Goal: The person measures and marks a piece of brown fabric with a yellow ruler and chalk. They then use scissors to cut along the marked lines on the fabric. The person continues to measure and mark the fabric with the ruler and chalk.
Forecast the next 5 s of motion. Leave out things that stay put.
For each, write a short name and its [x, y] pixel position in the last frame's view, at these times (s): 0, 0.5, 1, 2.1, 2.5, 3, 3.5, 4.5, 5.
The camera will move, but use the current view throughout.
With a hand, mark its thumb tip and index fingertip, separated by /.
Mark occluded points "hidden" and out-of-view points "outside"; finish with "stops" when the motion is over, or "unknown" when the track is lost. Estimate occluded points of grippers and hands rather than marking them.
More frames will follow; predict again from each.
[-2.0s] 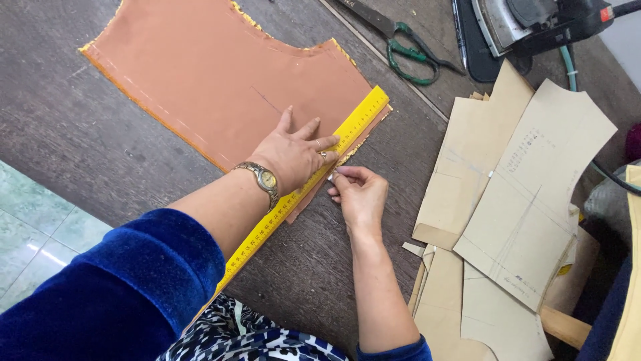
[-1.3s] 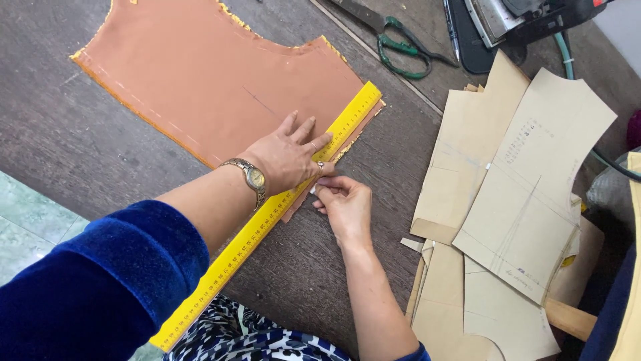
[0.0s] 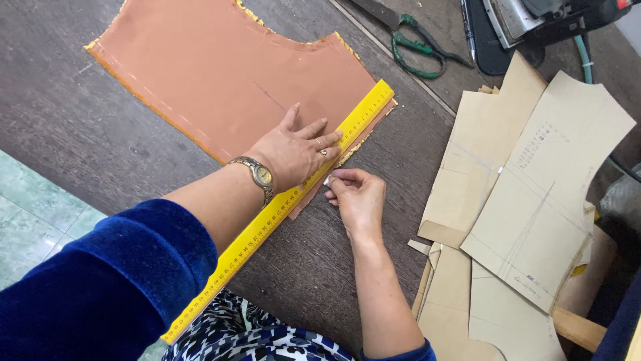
small white tailor's chalk: [327, 182] [315, 196] [317, 193] [304, 209] [306, 205] [296, 217] [296, 217] [293, 217] [360, 196]
left hand: [302, 180]/[336, 150] [317, 164]/[340, 152] [322, 162]/[342, 150] [317, 166]/[334, 159] [302, 179]/[333, 165] [305, 173]/[332, 161] [307, 172]/[332, 161] [304, 174]/[333, 163] [282, 195]/[306, 168]
right hand: [329, 181]/[331, 175] [318, 195]/[319, 188] [321, 193]/[322, 186] [310, 208]/[309, 201] [313, 205]/[313, 197] [303, 216]/[301, 209] [301, 217]/[301, 211] [301, 218]/[299, 212] [361, 199]/[361, 195]

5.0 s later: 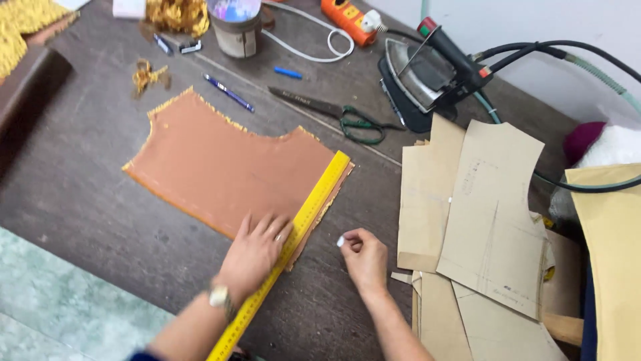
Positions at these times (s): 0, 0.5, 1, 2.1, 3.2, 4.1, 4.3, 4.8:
yellow ruler: [278, 263] [296, 226] [276, 183] [208, 171] [232, 175] [234, 176] [232, 176] [229, 178]
left hand: [275, 252]/[292, 226] [268, 292]/[255, 269] [235, 267]/[230, 272] [107, 113]/[90, 104] [128, 113]/[124, 112] [132, 115]/[129, 113] [131, 117]/[127, 115] [127, 122]/[124, 120]
right hand: [342, 244]/[341, 240] [342, 236]/[344, 233] [337, 239]/[343, 237] [331, 247]/[335, 244] [350, 249]/[354, 248] stops

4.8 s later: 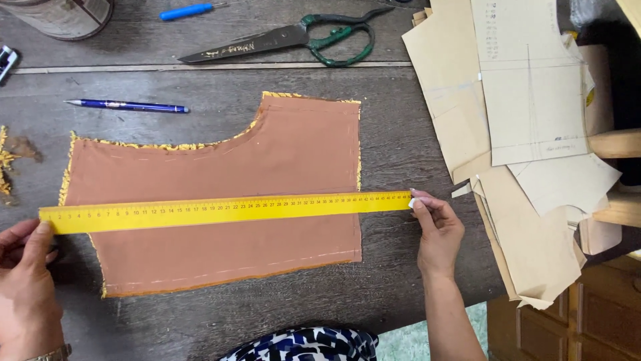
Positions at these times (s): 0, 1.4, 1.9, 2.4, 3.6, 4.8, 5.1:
yellow ruler: [236, 211] [248, 210] [244, 210] [232, 210] [220, 210] [238, 205] [239, 205]
small white tailor's chalk: [413, 203] [411, 204] [417, 203] hidden [342, 157] [283, 102] [282, 101]
left hand: [43, 224]/[36, 222] [45, 224]/[37, 224] [54, 234]/[36, 227] [278, 249]/[258, 209] [288, 234]/[311, 207] [299, 245]/[311, 205] [299, 250]/[310, 205]
right hand: [416, 203]/[418, 200] [416, 203]/[418, 203] [420, 203]/[422, 202] [355, 218]/[353, 212] [343, 157]/[341, 154] [282, 104]/[290, 101] [281, 103]/[289, 100]

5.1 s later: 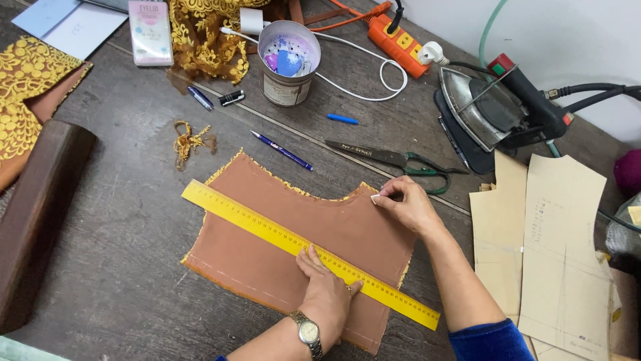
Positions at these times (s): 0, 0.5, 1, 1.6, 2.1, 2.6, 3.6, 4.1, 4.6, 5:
yellow ruler: [309, 254] [307, 251] [307, 254] [297, 254] [284, 208] [292, 172] [301, 168] stops
small white tailor's chalk: [376, 199] [401, 198] [439, 291] [425, 289] [417, 239] [412, 222] [452, 221] [436, 223] [429, 220] [425, 223]
dark blue pen: [282, 151] [282, 151] [282, 151] [282, 151] [278, 159] [257, 112] stops
left hand: [339, 315]/[360, 283] [342, 292]/[362, 281] [286, 257]/[296, 229] [298, 245]/[288, 244] [293, 172]/[296, 156] [356, 219]/[367, 196] [348, 213]/[362, 199] stops
right hand: [375, 199]/[380, 200] [400, 199]/[404, 201] [439, 292]/[442, 293] [424, 294]/[428, 294] [417, 245]/[421, 250] [411, 225]/[415, 231] [453, 222]/[456, 218] [435, 224]/[436, 219] [429, 222]/[429, 220] [425, 226]/[424, 224]

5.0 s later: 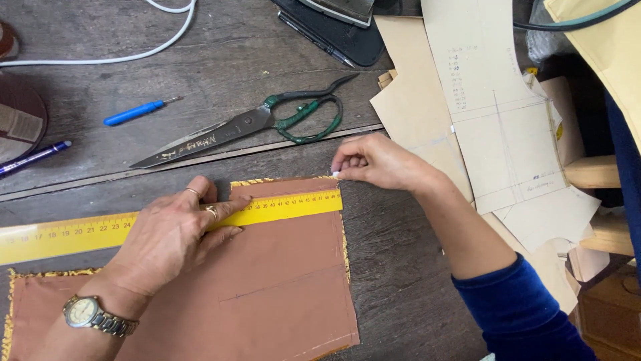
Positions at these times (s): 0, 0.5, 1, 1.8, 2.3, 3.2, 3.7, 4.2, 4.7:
yellow ruler: [120, 231] [115, 230] [114, 229] [121, 224] [116, 222] [76, 235] [67, 235] [72, 228] [73, 226]
small white tailor's chalk: [335, 174] [334, 179] [331, 180] [306, 182] [291, 183] [288, 181] [281, 183] [275, 185] [231, 193]
left hand: [233, 229]/[245, 198] [235, 229]/[244, 198] [235, 228]/[245, 197] [232, 229]/[245, 196] [233, 227]/[244, 196] [188, 239]/[206, 204] [187, 238]/[206, 204] [188, 233]/[206, 201] [189, 231]/[207, 200]
right hand: [337, 179]/[334, 177] [337, 182]/[332, 183] [335, 182]/[331, 184] [309, 185]/[306, 187] [293, 185]/[291, 187] [295, 182]/[289, 183] [286, 185]/[283, 185] [277, 188]/[277, 188] [235, 196]/[235, 191]

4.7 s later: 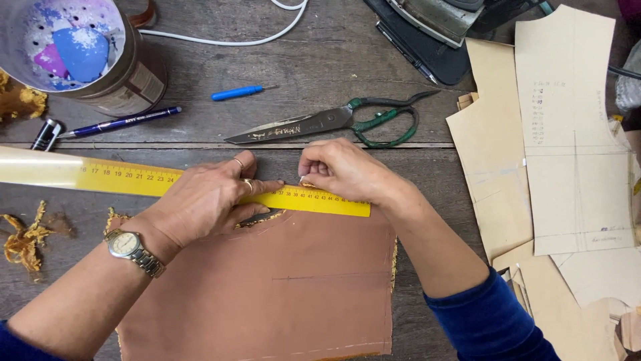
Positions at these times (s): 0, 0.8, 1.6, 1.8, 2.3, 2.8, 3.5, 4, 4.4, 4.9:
yellow ruler: [170, 183] [169, 275] [259, 345] [250, 329] [275, 303] [281, 297] [277, 294] [270, 290] [273, 292] [278, 297]
small white tailor's chalk: [302, 182] [371, 233] [410, 287] [440, 276] [471, 285] [469, 288] stops
left hand: [260, 208]/[279, 183] [293, 286]/[304, 246] outside/[57, 343] [37, 340]/[23, 324] [59, 313]/[56, 306] [72, 295]/[68, 300] [77, 287]/[71, 295] [74, 275]/[62, 283] [75, 279]/[65, 285] [77, 291]/[71, 298]
right hand: [305, 185]/[307, 180] [377, 239]/[374, 233] [415, 294]/[417, 289] [444, 282]/[445, 281] [474, 290]/[478, 290] [472, 291]/[478, 294] stops

